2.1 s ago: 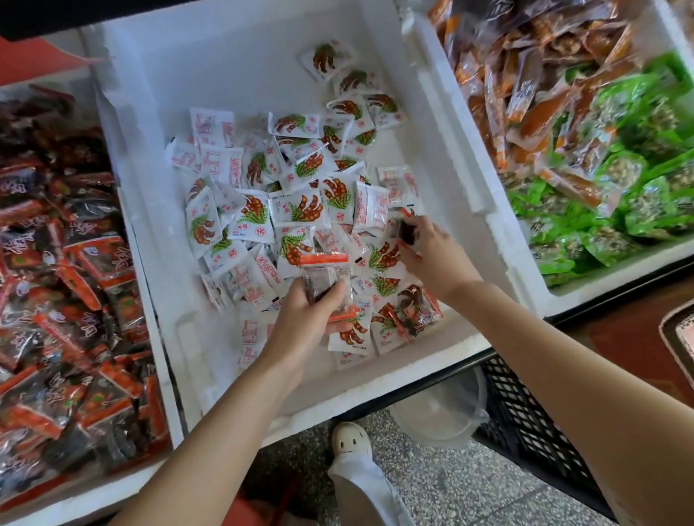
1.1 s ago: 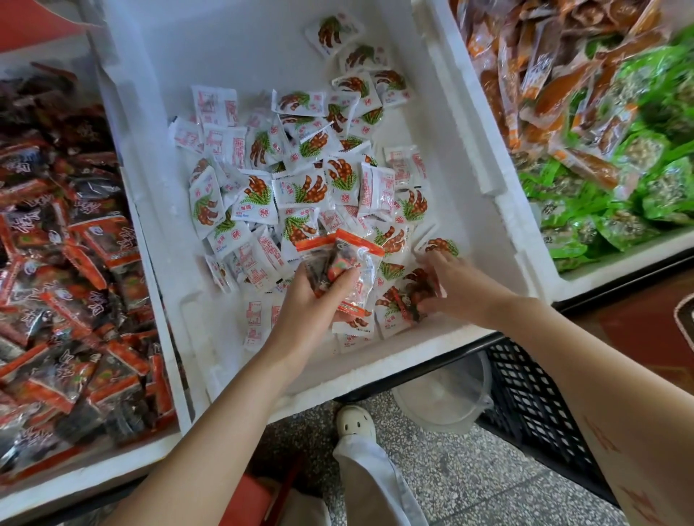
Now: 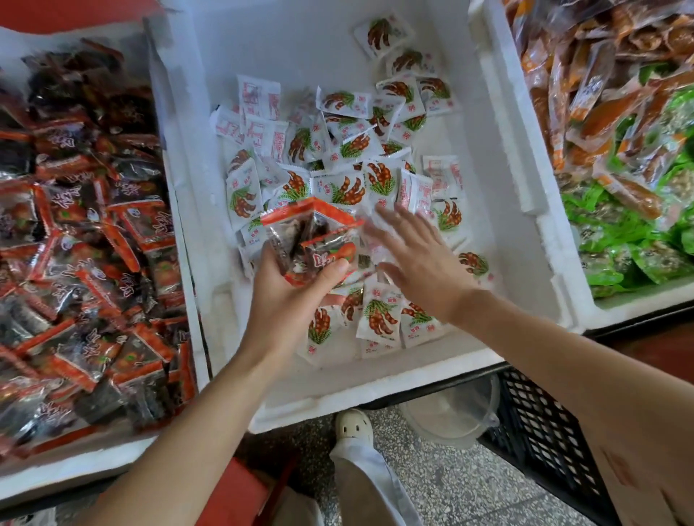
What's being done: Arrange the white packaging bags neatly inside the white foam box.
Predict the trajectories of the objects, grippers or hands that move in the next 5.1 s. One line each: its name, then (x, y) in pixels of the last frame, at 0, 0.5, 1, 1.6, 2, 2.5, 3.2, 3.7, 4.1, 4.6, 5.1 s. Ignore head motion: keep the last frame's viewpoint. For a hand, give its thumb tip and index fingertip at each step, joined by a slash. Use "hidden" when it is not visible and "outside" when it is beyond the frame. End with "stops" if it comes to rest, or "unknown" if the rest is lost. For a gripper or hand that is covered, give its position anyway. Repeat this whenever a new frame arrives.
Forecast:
bunch of red-edged dark snack packets: (304, 239) (290, 217) (216, 239) (152, 256) (153, 272) (119, 333) outside hidden hidden hidden hidden
red-edged dark snack packet: (329, 224) (313, 200) (238, 217) (171, 235) (172, 251) (136, 307) hidden hidden hidden hidden hidden
red-edged dark snack packet: (329, 253) (315, 226) (237, 247) (167, 265) (168, 284) (119, 353) hidden hidden hidden hidden hidden
left hand: (343, 264)/(317, 232) (331, 242)/(308, 207) (255, 261)/(232, 226) (197, 280)/(164, 241) (192, 298)/(166, 262) (154, 355)/(137, 316) outside outside outside outside outside
right hand: (377, 264)/(363, 219) (435, 227)/(394, 185) (302, 296)/(263, 265) (323, 223)/(283, 196) (275, 262)/(260, 213) (226, 341)/(231, 288) outside/(7, 305) outside outside outside outside

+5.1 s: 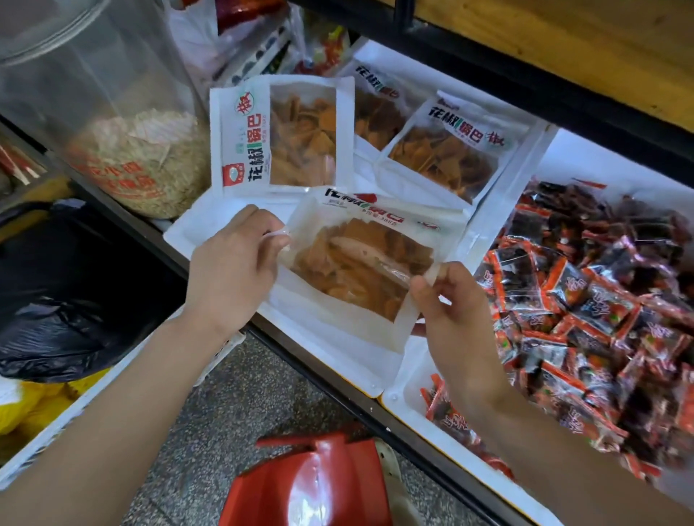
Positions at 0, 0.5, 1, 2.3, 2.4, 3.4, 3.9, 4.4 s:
large white windowed bag of rice crisps: (363, 260) (388, 249) (363, 284) (354, 276) stops
large white windowed bag of rice crisps: (282, 136) (282, 136) (282, 136) (251, 168) (248, 169) (269, 153) (294, 188) (283, 196)
left hand: (281, 231)/(275, 234) (311, 222)/(311, 237) (297, 252)/(296, 256) (178, 138)/(182, 138) (183, 128)/(195, 123) (179, 126)/(184, 136) (245, 143)/(250, 140) (229, 218)/(230, 230)
right hand: (414, 276)/(421, 296) (425, 277)/(434, 295) (390, 321)/(403, 341) (301, 157)/(313, 128) (280, 143)/(280, 122) (311, 160)/(317, 172) (323, 207)/(315, 214) (337, 168)/(351, 161)

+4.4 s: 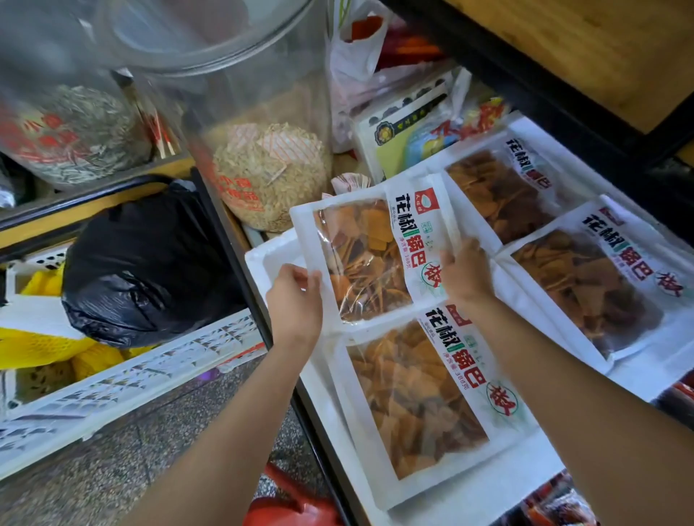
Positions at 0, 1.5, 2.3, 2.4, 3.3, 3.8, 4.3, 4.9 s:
large white windowed bag of rice crisps: (423, 396) (427, 393) (411, 365) (411, 365) hidden hidden hidden hidden
large white windowed bag of rice crisps: (374, 252) (357, 258) (357, 258) hidden hidden hidden hidden hidden
left hand: (312, 265)/(308, 278) (374, 399)/(379, 359) outside outside outside outside outside outside
right hand: (445, 247)/(464, 242) (481, 390)/(492, 367) outside outside outside outside outside outside

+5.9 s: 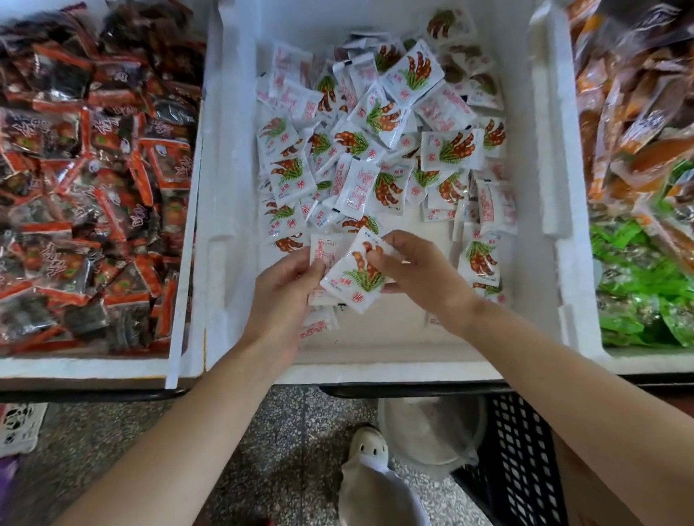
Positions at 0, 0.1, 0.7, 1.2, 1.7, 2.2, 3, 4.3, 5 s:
small white sachet with red text: (324, 264) (329, 288) (230, 235) (232, 239) (260, 246) (242, 228) (237, 210) (153, 231) (149, 242)
small white sachet with chicken-foot picture: (361, 271) (362, 273) (279, 235) (273, 239) (280, 263) hidden hidden hidden hidden
small white sachet with chicken-foot picture: hidden hidden (301, 321) (358, 233) (309, 228) (284, 229) (279, 226) (198, 244) (193, 233)
small white sachet with chicken-foot picture: hidden hidden hidden hidden hidden hidden hidden (271, 212) (206, 259)
small white sachet with chicken-foot picture: (451, 297) (451, 297) (451, 297) (451, 297) (451, 297) (451, 297) (369, 315) (304, 309) (304, 309)
left hand: (325, 256)/(338, 248) (336, 257)/(349, 255) (266, 250)/(257, 217) (267, 248)/(257, 227) (289, 273)/(291, 233) (295, 237)/(286, 212) (283, 236)/(277, 207) (204, 244)/(203, 217) (215, 257)/(212, 217)
right hand: (366, 254)/(365, 260) (367, 253)/(363, 256) (309, 334)/(296, 278) (345, 245)/(360, 249) (309, 245)/(327, 215) (316, 264)/(318, 229) (368, 291)/(383, 275) (290, 222)/(297, 227) (209, 298)/(213, 295)

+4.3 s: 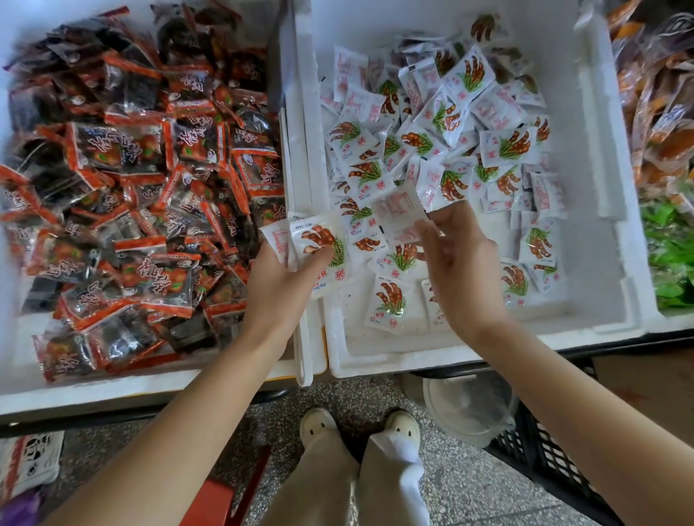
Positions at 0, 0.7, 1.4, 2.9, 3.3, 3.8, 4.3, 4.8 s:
small white sachet with red text: (278, 239) (285, 249) (272, 248) (328, 239) (332, 239) (370, 251) (357, 239) (373, 243)
small white sachet with chicken-foot picture: (320, 247) (324, 238) (316, 237) (369, 229) (370, 231) (413, 239) (407, 244) (421, 255)
small white sachet with chicken-foot picture: (399, 214) (345, 261) (342, 270) (392, 264) (394, 264) (422, 281) (483, 248) (440, 296)
small white sachet with chicken-foot picture: (436, 304) (436, 304) hidden (415, 290) (402, 306) (405, 308) stops
small white sachet with chicken-foot picture: (388, 303) (384, 305) (380, 308) (358, 324) stops
left hand: (328, 247)/(320, 222) (359, 258)/(329, 222) (337, 262)/(313, 225) (388, 255)/(367, 221) (398, 258)/(370, 225) (427, 254)/(405, 236) (399, 240)/(389, 220) (411, 246)/(407, 227)
right hand: (420, 221)/(425, 226) (365, 296)/(354, 294) (384, 303)/(390, 292) (420, 288)/(420, 279) (405, 293)/(412, 268) (432, 269)/(440, 273) (497, 245)/(500, 250) (445, 285)/(448, 280)

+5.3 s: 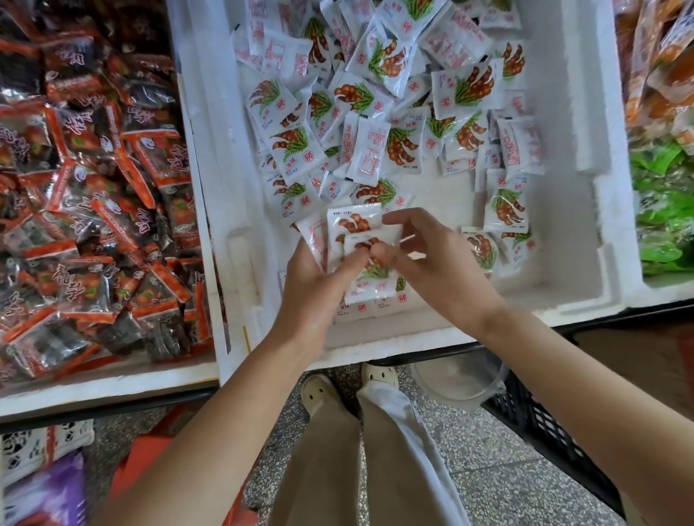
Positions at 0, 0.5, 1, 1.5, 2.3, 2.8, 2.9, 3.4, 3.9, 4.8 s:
small white sachet with red text: (312, 235) (316, 223) (344, 222) (357, 233) (396, 238) (406, 222) (401, 216) (392, 210) (400, 210) (391, 209)
small white sachet with chicken-foot picture: (479, 251) (446, 251) (477, 269) stops
small white sachet with chicken-foot picture: (506, 206) (506, 206) (506, 206) (506, 206) (506, 206) (512, 208) (506, 208) (490, 192) (448, 229) (439, 226)
small white sachet with chicken-foot picture: (518, 243) (496, 247) (476, 251) (484, 267) hidden hidden hidden (522, 249) (522, 249) (509, 263)
left hand: (364, 247)/(353, 219) (356, 229)/(352, 209) (380, 232)/(382, 213) (394, 244)/(393, 223) (444, 254)/(439, 229) (446, 249)/(442, 224) (441, 241)/(432, 217) (427, 221)/(425, 201) (447, 234)/(440, 217) (436, 233)/(434, 212)
right hand: (376, 242)/(380, 223) (445, 232)/(443, 229) (463, 249)/(458, 216) (468, 258)/(469, 235) (444, 239)/(435, 232) (505, 217)/(530, 196) (496, 216)/(526, 193) (497, 204)/(502, 193) (495, 213)/(489, 194) (499, 247)/(499, 240)

